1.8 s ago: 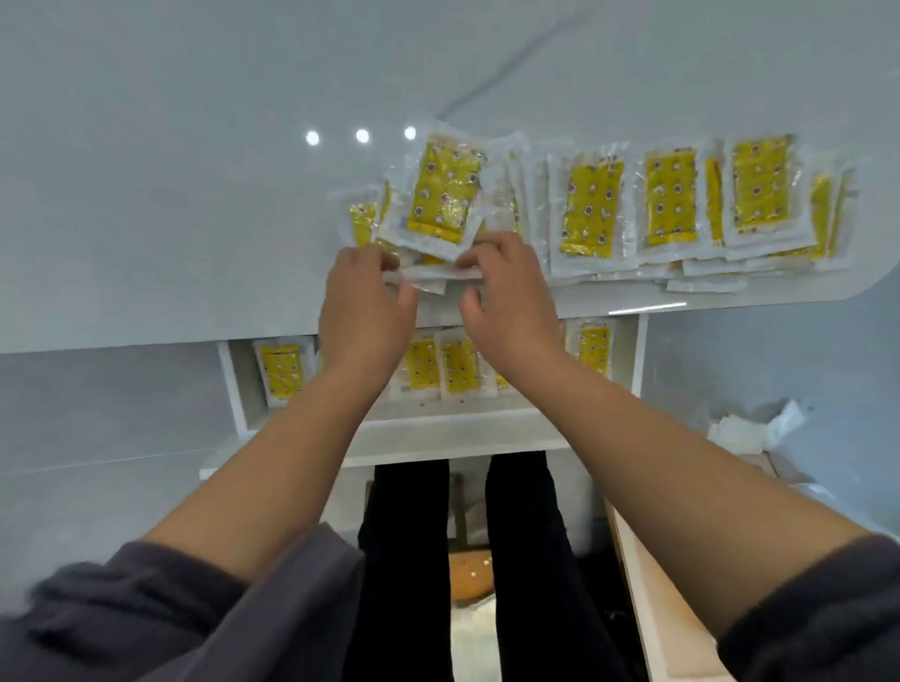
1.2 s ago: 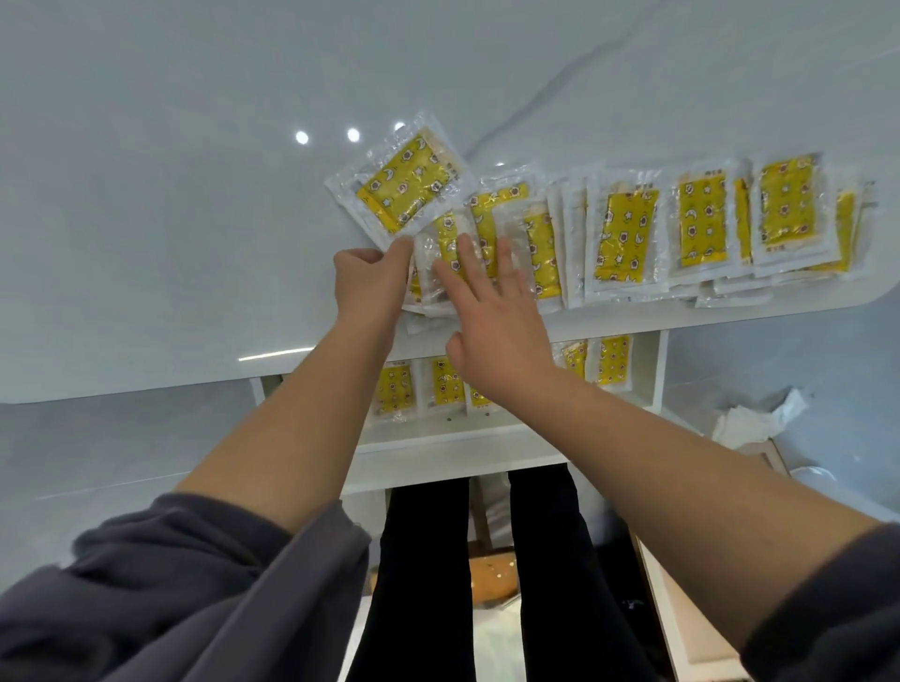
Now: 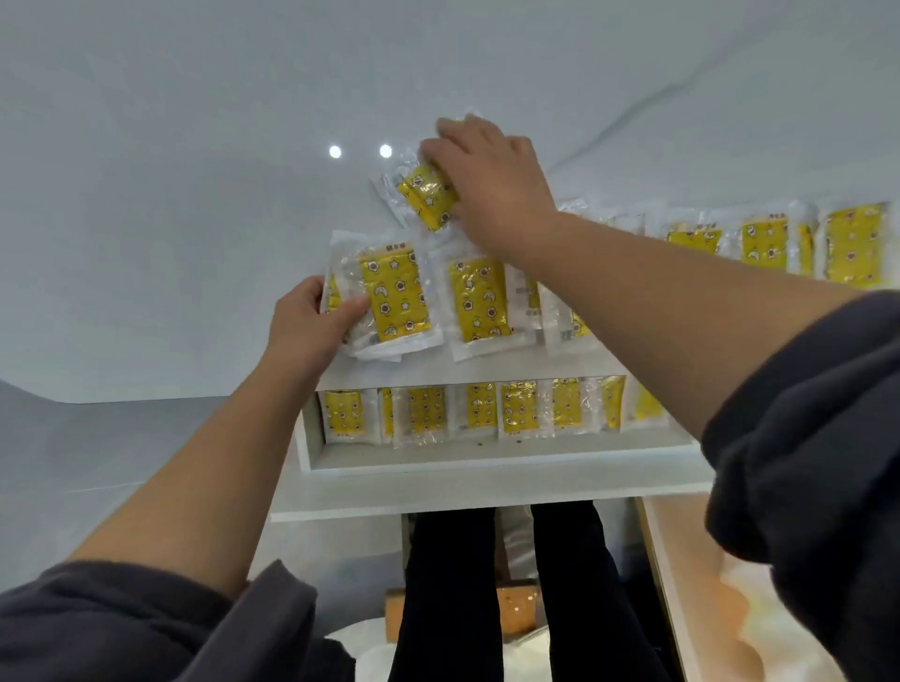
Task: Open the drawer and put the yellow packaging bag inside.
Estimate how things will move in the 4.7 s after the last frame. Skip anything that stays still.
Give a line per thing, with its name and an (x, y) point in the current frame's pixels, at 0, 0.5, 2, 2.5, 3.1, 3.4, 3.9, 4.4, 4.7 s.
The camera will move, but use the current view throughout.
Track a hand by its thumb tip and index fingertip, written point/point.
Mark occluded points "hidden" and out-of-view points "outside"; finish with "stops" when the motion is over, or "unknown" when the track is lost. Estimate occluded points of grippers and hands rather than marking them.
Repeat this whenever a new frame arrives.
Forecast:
bunch of yellow packets: (385, 294) (383, 309) (389, 422) (386, 392) (383, 393) (383, 394) (382, 395) (377, 401) (372, 405)
bunch of yellow packets: (430, 190) (416, 199) (477, 443) (462, 395) (460, 394) (458, 399) (460, 398) (466, 399) (459, 403)
left hand: (365, 294)/(355, 282) (358, 302)/(350, 295) (406, 438)/(398, 424) (386, 400)/(375, 392) (378, 398)/(352, 399) (361, 386)/(351, 390) (356, 421)/(318, 378) (391, 398)/(385, 358) (397, 404)/(382, 358)
right hand: (468, 194)/(432, 145) (450, 171)/(432, 175) (482, 422)/(484, 403) (469, 382)/(488, 365) (473, 382)/(483, 380) (472, 391)/(481, 389) (474, 387)/(485, 381) (481, 385)/(489, 378) (476, 395)/(485, 384)

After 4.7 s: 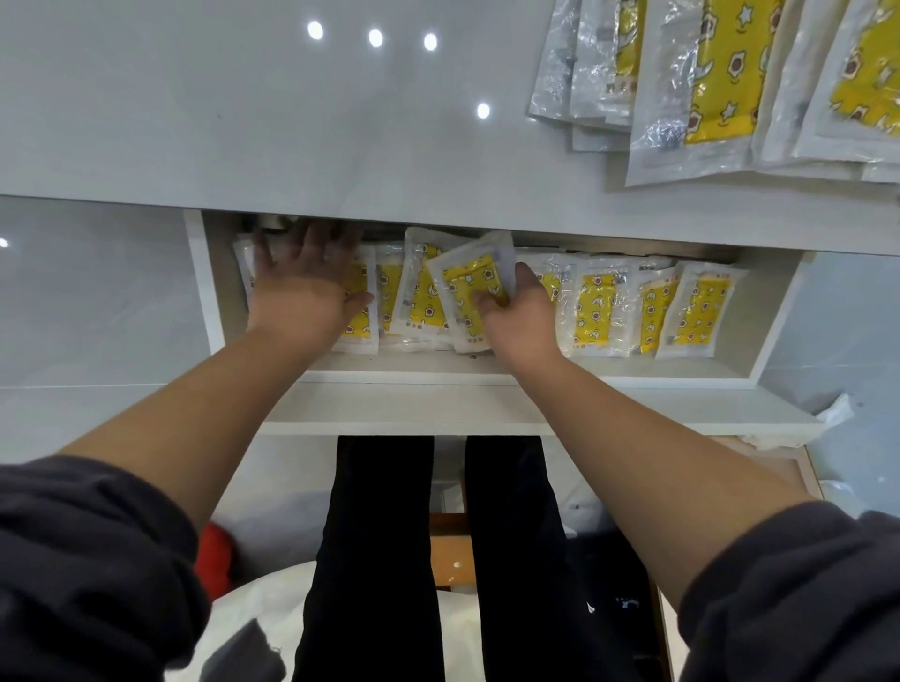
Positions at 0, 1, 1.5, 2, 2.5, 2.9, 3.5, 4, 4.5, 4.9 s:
bunch of yellow packets: (330, 295) (309, 294) stops
bunch of yellow packets: (457, 288) (445, 302) stops
left hand: (365, 289)/(347, 219) (423, 293)/(412, 213) (346, 272)/(314, 214) (339, 292)/(306, 254) (422, 282)/(402, 227) (438, 285)/(424, 247) (515, 280)/(500, 244) (548, 273)/(530, 226) (626, 287)/(613, 243) (624, 278)/(617, 238)
right hand: (478, 287)/(491, 275) (467, 309)/(483, 220) (393, 286)/(402, 214) (374, 292)/(390, 251) (476, 249)/(495, 230) (478, 268)/(495, 257) (555, 264)/(563, 264) (602, 262)/(598, 241) (659, 284)/(673, 261) (672, 267)/(669, 268)

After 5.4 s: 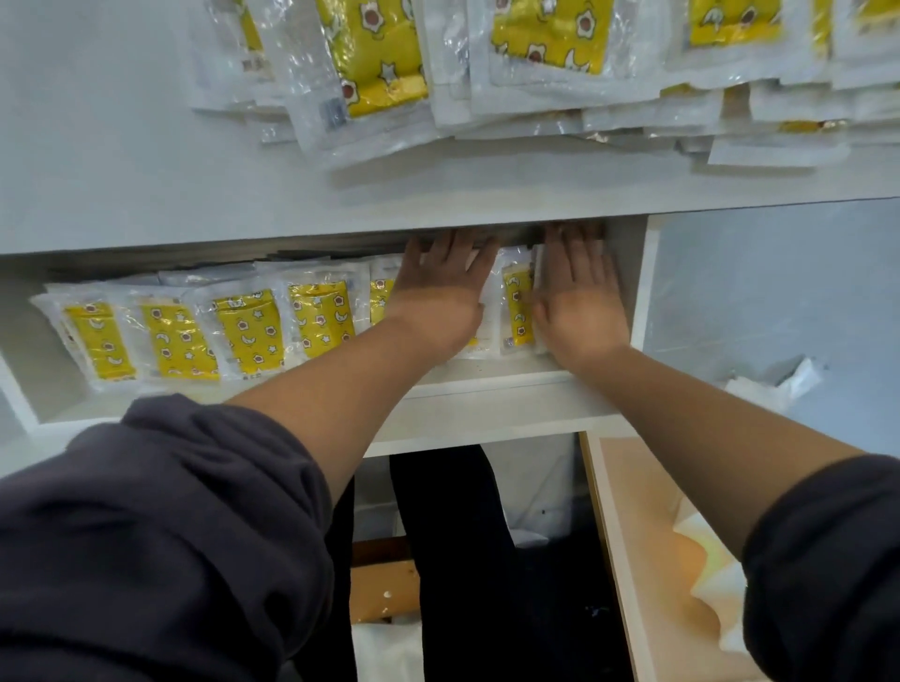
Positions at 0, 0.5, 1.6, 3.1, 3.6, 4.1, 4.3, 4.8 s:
bunch of yellow packets: (359, 56) (359, 56) outside (160, 18) (144, 19) (137, 30) (131, 42) (115, 60)
bunch of yellow packets: (551, 35) (551, 35) (551, 35) outside outside outside outside outside
left hand: (481, 293)/(491, 226) (438, 317)/(436, 271) outside outside outside outside outside (42, 19)/outside
right hand: (531, 291)/(555, 235) (513, 314)/(512, 260) outside outside (407, 33)/outside (398, 39)/outside (390, 34)/outside outside

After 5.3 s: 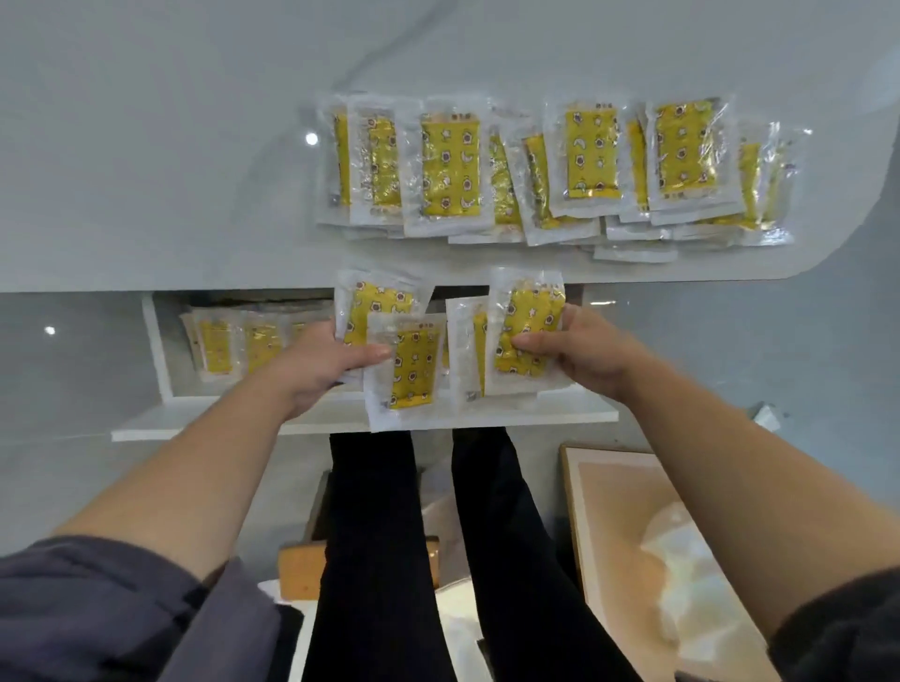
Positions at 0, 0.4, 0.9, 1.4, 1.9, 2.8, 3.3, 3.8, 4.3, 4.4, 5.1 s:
bunch of yellow packets: (397, 349) (430, 334) (434, 338) (436, 338) (439, 338) (451, 334) (419, 331) hidden hidden hidden hidden
bunch of yellow packets: (422, 164) (422, 164) (422, 164) (422, 164) (422, 164) (422, 164) (422, 164) (433, 184) (420, 190) (404, 198) (277, 215)
bunch of yellow packets: hidden hidden hidden hidden hidden hidden hidden hidden (479, 144) (479, 144) (362, 155)
left hand: (392, 354)/(387, 335) (438, 336)/(398, 335) (398, 329)/(392, 352) (412, 346)/(392, 291) (425, 353)/(414, 290) (484, 289)/(485, 294) (466, 324)/(467, 321) (411, 149)/(376, 128) (396, 135)/(370, 141) (393, 139)/(373, 141) (221, 146)/(218, 167)
right hand: (517, 344)/(507, 328) (518, 335)/(523, 325) (547, 344)/(552, 334) (494, 332)/(491, 282) (541, 348)/(491, 296) (539, 339)/(511, 288) (506, 326)/(495, 289) (472, 197)/(471, 160) (441, 191)/(430, 154) (430, 191)/(413, 154) (372, 192)/(369, 97)

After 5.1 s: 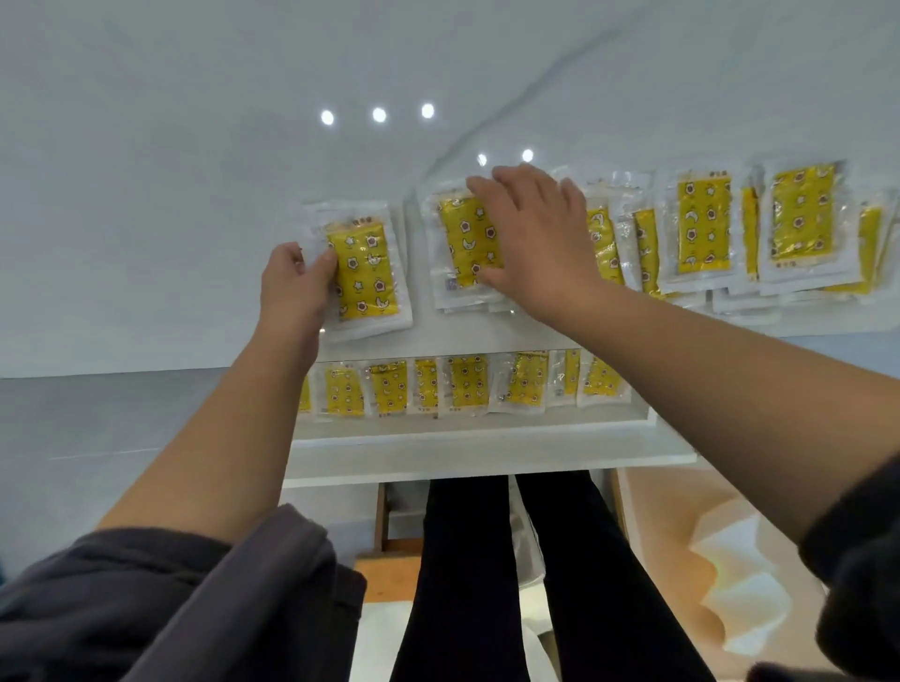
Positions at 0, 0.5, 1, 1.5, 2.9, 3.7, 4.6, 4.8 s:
bunch of yellow packets: (360, 270) (361, 269) (346, 288) (344, 297) (358, 394) (344, 389) (339, 391) (334, 391)
bunch of yellow packets: (471, 239) (456, 237) (454, 269) (415, 221) (434, 395) (430, 385) stops
left hand: (338, 242)/(324, 251) (334, 249)/(335, 247) (318, 268)/(321, 264) (311, 281)/(315, 277) (348, 380)/(321, 380) (304, 382)/(281, 359) (371, 384)/(376, 339) (395, 399)/(390, 363)
right hand: (477, 272)/(478, 179) (490, 223)/(466, 190) (475, 267)/(458, 214) (431, 225)/(423, 182) (442, 388)/(436, 355) (458, 380)/(460, 362) (441, 379)/(432, 332) (457, 384)/(447, 333)

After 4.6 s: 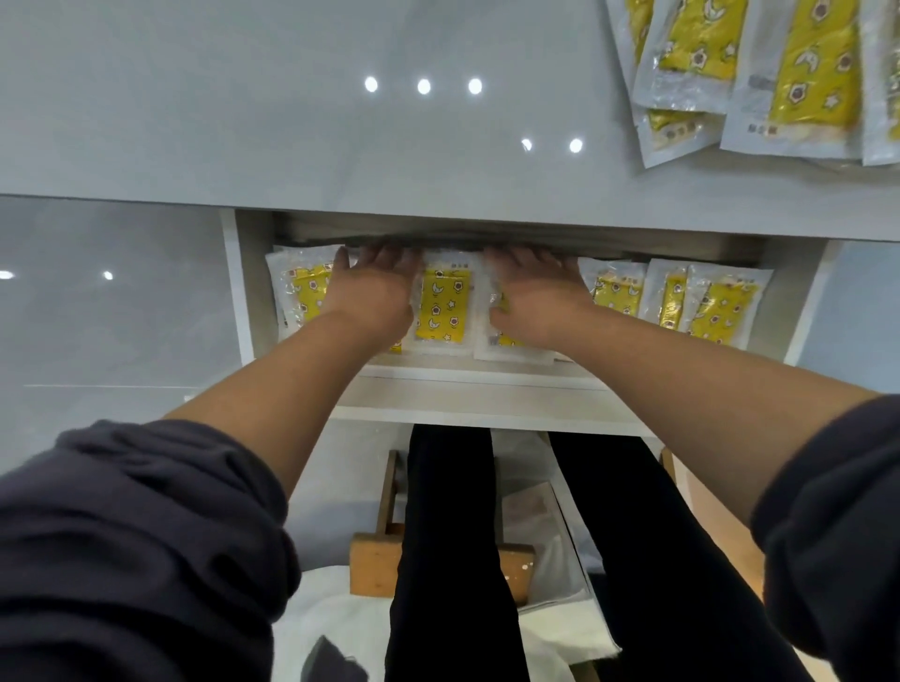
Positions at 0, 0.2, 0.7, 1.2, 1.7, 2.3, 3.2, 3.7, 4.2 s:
bunch of yellow packets: (689, 49) (689, 49) (689, 49) outside (465, 22) (388, 33) (360, 38) (366, 41) (352, 37)
bunch of yellow packets: (811, 63) (811, 63) (811, 63) (794, 27) (733, 26) (588, 55) (549, 81) (577, 86) (592, 57)
left hand: (401, 299)/(413, 241) (434, 311)/(431, 266) (671, 92)/(598, 88) outside (463, 26)/(442, 38) (376, 40)/(366, 46) (350, 48)/(342, 53) (360, 46)/(346, 54) (345, 49)/(337, 47)
right hand: (493, 303)/(488, 240) (520, 302)/(514, 231) (846, 175)/(805, 145) (767, 138)/(777, 4) (646, 126)/(637, 27) (577, 95)/outside (540, 93)/(612, 19) (604, 75)/(629, 59) (608, 50)/(638, 37)

